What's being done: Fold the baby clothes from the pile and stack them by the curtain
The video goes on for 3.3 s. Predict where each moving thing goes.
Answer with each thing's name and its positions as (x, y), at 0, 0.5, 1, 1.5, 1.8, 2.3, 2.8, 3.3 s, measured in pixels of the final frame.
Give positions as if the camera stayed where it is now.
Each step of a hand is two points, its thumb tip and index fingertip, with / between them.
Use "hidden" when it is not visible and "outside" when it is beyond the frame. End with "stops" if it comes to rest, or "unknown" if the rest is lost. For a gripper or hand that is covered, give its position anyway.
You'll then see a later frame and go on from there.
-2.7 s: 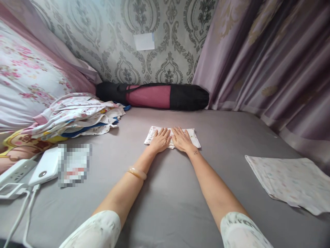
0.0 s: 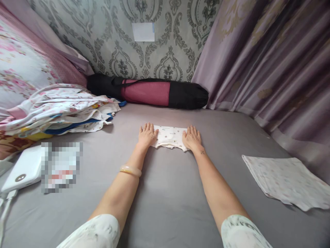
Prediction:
left hand: (157, 129)/(153, 124) (159, 128)/(155, 122) (154, 125)/(153, 122) (148, 122)/(149, 120) (146, 121)/(148, 119) (145, 121)/(147, 119) (145, 121)/(147, 119) (163, 131)/(166, 128)
right hand: (185, 132)/(189, 127) (176, 132)/(178, 126) (167, 130)/(169, 123) (161, 131)/(164, 125) (159, 132)/(162, 125) (152, 131)/(156, 125) (146, 133)/(149, 125) (169, 132)/(171, 126)

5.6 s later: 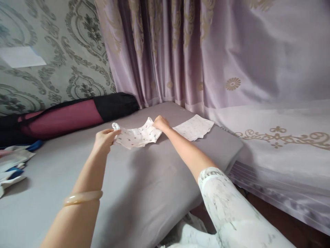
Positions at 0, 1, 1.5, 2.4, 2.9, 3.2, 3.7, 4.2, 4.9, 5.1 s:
white baby garment with small print: (137, 136) (195, 128) (193, 128) (192, 129) stops
left hand: (122, 132)/(119, 133) (185, 128)/(182, 129) (184, 131)/(182, 131) (185, 134)/(183, 134) (184, 135)/(183, 134) (182, 135)/(182, 134) (179, 135)/(180, 134) (160, 142)/(161, 140) (116, 159)/(117, 161) (111, 162)/(113, 164)
right hand: (155, 126)/(154, 126) (208, 114)/(207, 115) unknown

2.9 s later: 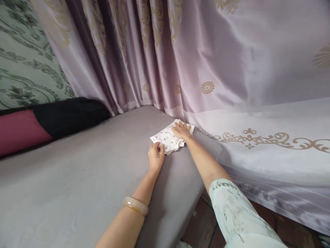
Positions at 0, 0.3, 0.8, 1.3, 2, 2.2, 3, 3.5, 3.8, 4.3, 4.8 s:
left hand: (163, 146)/(161, 144) (160, 145)/(160, 144) (157, 146)/(158, 144) (134, 158)/(135, 156) (62, 200)/(64, 202) (53, 206)/(58, 207) unknown
right hand: (172, 126)/(175, 123) (173, 126)/(175, 122) (164, 133)/(164, 129) (157, 138)/(155, 133) (152, 141)/(149, 132) (135, 145)/(132, 136) (63, 185)/(66, 181) (63, 186)/(66, 181) (63, 185)/(66, 181) (63, 186)/(65, 182) (64, 185)/(62, 183)

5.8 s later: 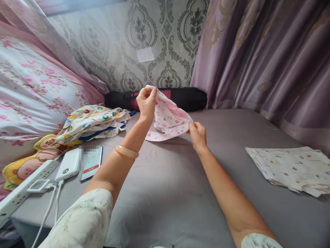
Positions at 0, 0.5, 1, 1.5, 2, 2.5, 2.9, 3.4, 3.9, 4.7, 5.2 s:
pink heart-print baby shirt: (168, 120) (181, 141) (181, 149) (181, 148) (180, 148) (180, 147) (178, 149) (177, 150) (174, 152) (164, 121) (176, 113)
left hand: (159, 87)/(154, 94) (156, 111)/(151, 117) (168, 133)/(167, 133) (165, 130)/(165, 132) (169, 131)/(170, 132) (171, 127)/(169, 131) (167, 126)/(166, 129) (166, 126)/(164, 133) unknown
right hand: (189, 123)/(187, 126) (200, 124)/(198, 128) (197, 135)/(194, 133) (197, 129)/(197, 131) (190, 130)/(189, 129) (189, 129)/(189, 131) (183, 134)/(185, 135) (186, 131)/(186, 134) (189, 140)/(189, 141) (212, 78)/(218, 83) (207, 78)/(209, 82)

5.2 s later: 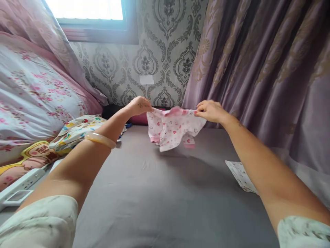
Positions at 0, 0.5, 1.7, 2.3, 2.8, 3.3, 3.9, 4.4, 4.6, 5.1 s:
pink heart-print baby shirt: (173, 128) (168, 128) (172, 163) (166, 178) (165, 171) (165, 162) stops
right hand: (194, 106)/(196, 108) (192, 108)/(194, 110) (201, 120)/(201, 122) (186, 144)/(186, 146) (183, 142)/(185, 143) (182, 138)/(184, 139) (168, 142)/(170, 138) (180, 137)/(178, 135) (202, 144)/(202, 146) (202, 159)/(209, 162)

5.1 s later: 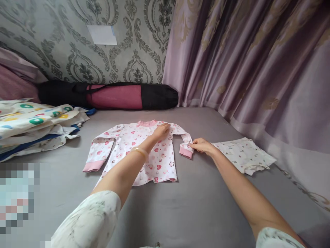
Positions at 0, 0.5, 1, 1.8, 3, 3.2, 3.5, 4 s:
left hand: (168, 130)/(171, 128) (174, 131)/(173, 127) (176, 132)/(173, 126) (176, 134)/(173, 126) (157, 143)/(157, 134) (142, 151)/(144, 141) (100, 150)/(101, 145) (97, 154)/(89, 157)
right hand: (187, 145)/(194, 147) (203, 127)/(206, 128) (211, 127)/(210, 127) (174, 127)/(173, 124) (160, 130)/(160, 123) (154, 128)/(156, 122) (154, 128)/(156, 121) (120, 127)/(127, 124)

